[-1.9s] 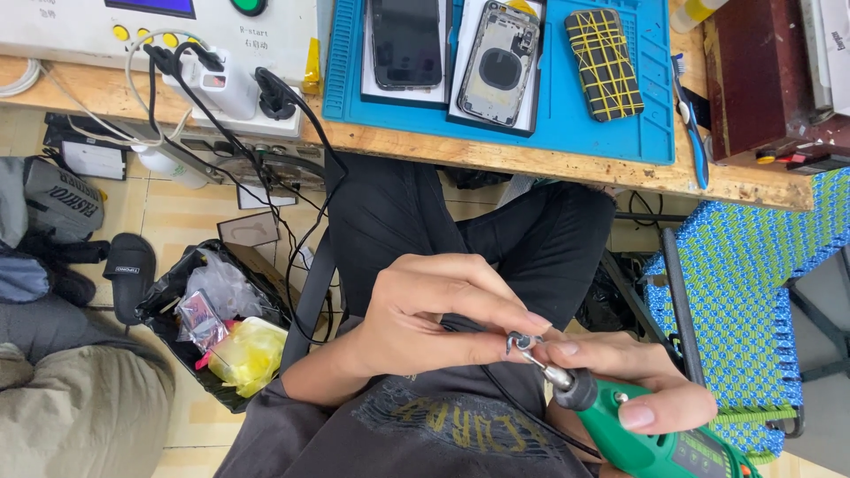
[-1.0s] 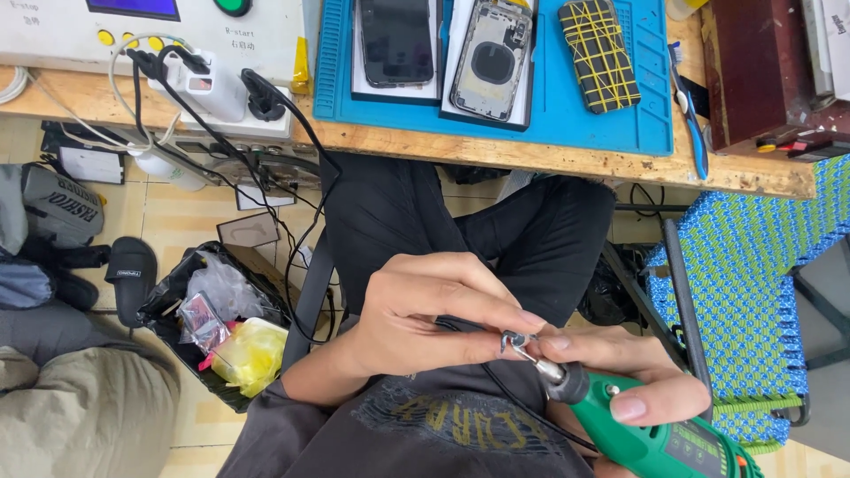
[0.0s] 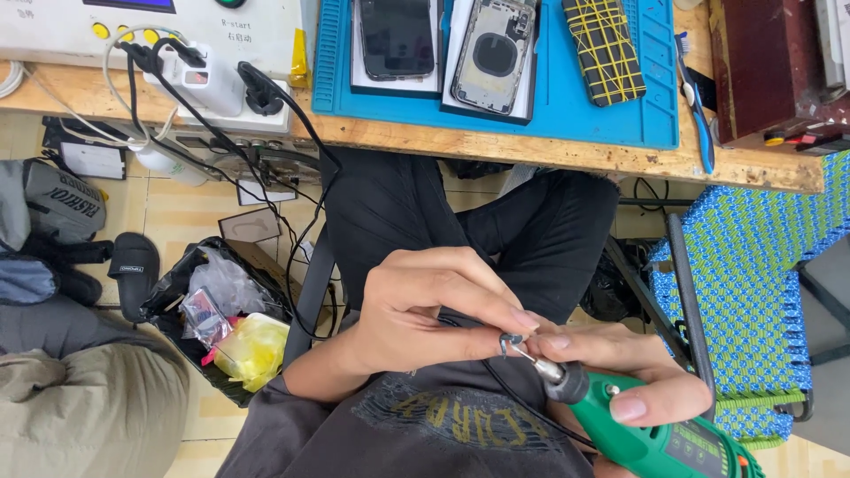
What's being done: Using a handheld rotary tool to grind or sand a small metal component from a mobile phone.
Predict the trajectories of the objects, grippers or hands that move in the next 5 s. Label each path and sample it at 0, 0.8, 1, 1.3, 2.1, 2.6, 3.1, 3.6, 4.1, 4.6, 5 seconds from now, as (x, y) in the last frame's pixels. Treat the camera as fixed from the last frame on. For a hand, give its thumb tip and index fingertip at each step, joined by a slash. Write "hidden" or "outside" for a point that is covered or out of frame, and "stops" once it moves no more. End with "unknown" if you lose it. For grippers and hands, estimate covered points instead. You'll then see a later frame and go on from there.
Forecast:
green rotary tool: (637, 426) (646, 425) (645, 424) (645, 425) (640, 432) (637, 430) (639, 431) (646, 436) (658, 441) (651, 433) (649, 429)
small metal phone component: (511, 341) (518, 338) (518, 338) (517, 339) (514, 347) (512, 344) (512, 343) (515, 344) (526, 353) (520, 347) (519, 345)
right hand: outside/(626, 406) outside/(634, 405) outside/(636, 402) outside/(635, 404) outside/(627, 414) outside/(622, 408) outside/(623, 404) outside/(634, 412) outside/(645, 410) outside/(635, 404) outside/(635, 403)

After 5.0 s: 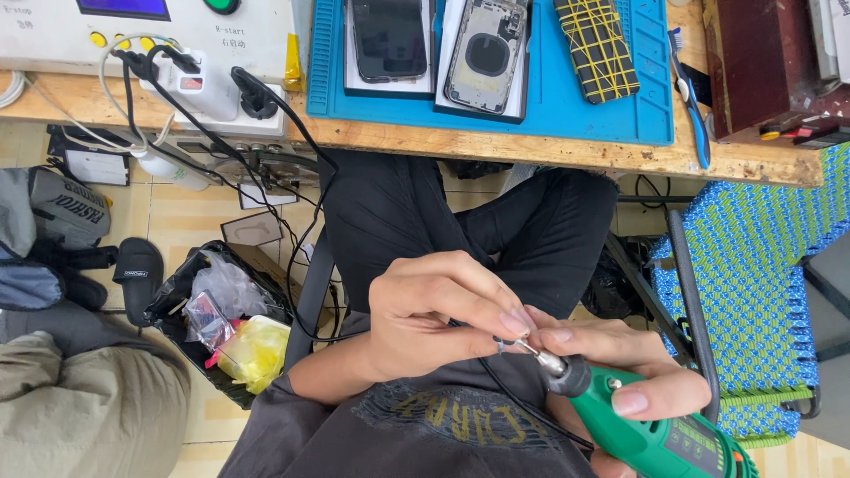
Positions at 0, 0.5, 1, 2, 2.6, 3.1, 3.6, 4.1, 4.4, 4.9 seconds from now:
green rotary tool: (639, 424) (641, 424) (638, 423) (638, 426) (642, 424) (656, 424) (658, 419) (653, 418) (649, 413) (647, 413)
small metal phone component: (507, 341) (510, 340) (508, 338) (509, 338) (510, 338) (501, 332) (509, 315) (510, 324) stops
left hand: (513, 345)/(511, 324) (512, 342)/(514, 324) (513, 342)/(510, 318) (513, 341)/(509, 316) (512, 342)/(512, 315) (516, 356)/(509, 311) (515, 333)/(523, 297) (514, 351)/(525, 309) stops
right hand: (622, 475)/(625, 398) (623, 475)/(625, 398) (622, 473)/(623, 397) (616, 475)/(624, 398) (628, 476)/(626, 400) (643, 472)/(636, 393) (639, 467)/(637, 389) (638, 468)/(632, 393) (633, 463)/(628, 390) (632, 460)/(627, 382)

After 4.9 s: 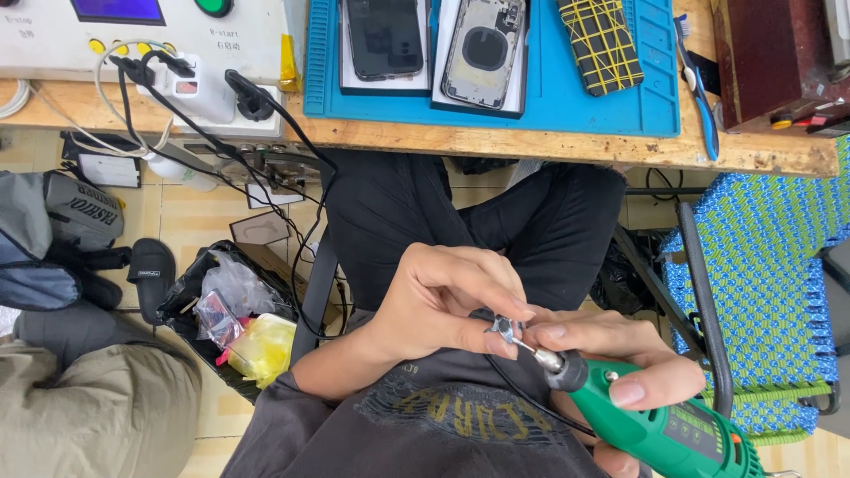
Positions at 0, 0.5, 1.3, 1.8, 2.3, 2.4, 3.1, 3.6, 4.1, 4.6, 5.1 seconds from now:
green rotary tool: (643, 416) (640, 417) (642, 412) (642, 409) (644, 410) (645, 412) (665, 415) (679, 407) (643, 421) (657, 377) (709, 327)
small metal phone component: (503, 328) (502, 331) (504, 332) (504, 331) (504, 332) (505, 333) (505, 348) (487, 277) (488, 310) (512, 235) (536, 224)
left hand: (508, 358)/(518, 309) (502, 360)/(516, 313) (506, 359)/(520, 312) (506, 358)/(521, 313) (507, 357)/(523, 314) (507, 358)/(524, 314) (507, 360)/(520, 330) (498, 294)/(497, 262) (506, 321)/(498, 299) (526, 249)/(519, 227) (529, 233)/(539, 208)
right hand: (627, 464)/(623, 384) (631, 467)/(623, 391) (630, 465)/(620, 390) (634, 464)/(625, 384) (637, 461)/(623, 386) (637, 462)/(624, 386) (656, 467)/(649, 402) (674, 462)/(662, 370) (628, 473)/(621, 393) (630, 344)/(588, 282) (673, 325)/(674, 266)

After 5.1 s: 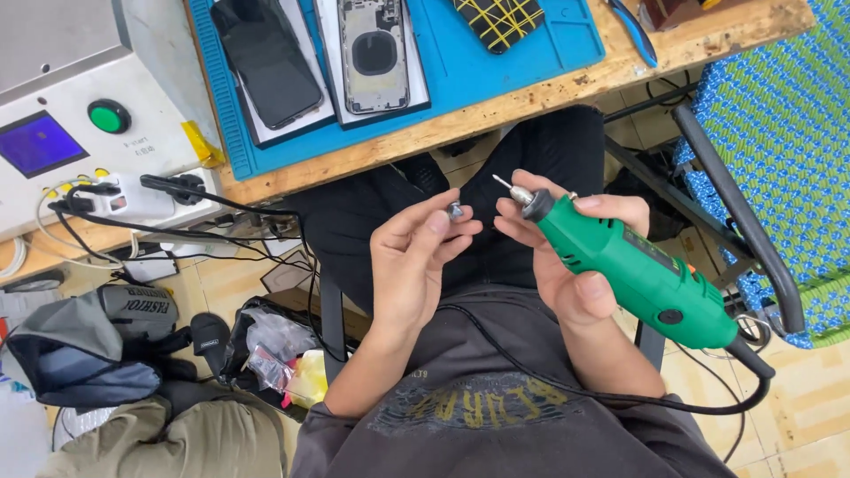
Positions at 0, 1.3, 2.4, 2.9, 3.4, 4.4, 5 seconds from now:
green rotary tool: (627, 268) (593, 362) (580, 353) (587, 352) (596, 340) (590, 339) (585, 337)
small metal phone component: (454, 211) (428, 335) (430, 343) (435, 348) stops
left hand: (447, 223)/(455, 193) (428, 352)/(422, 321) (428, 361)/(424, 330) (431, 366)/(431, 335) stops
right hand: (585, 278)/(583, 213) (596, 418)/(574, 347) (590, 407)/(564, 344) (602, 410)/(569, 344) (619, 397)/(577, 337) (611, 396)/(569, 335) (606, 394)/(563, 333)

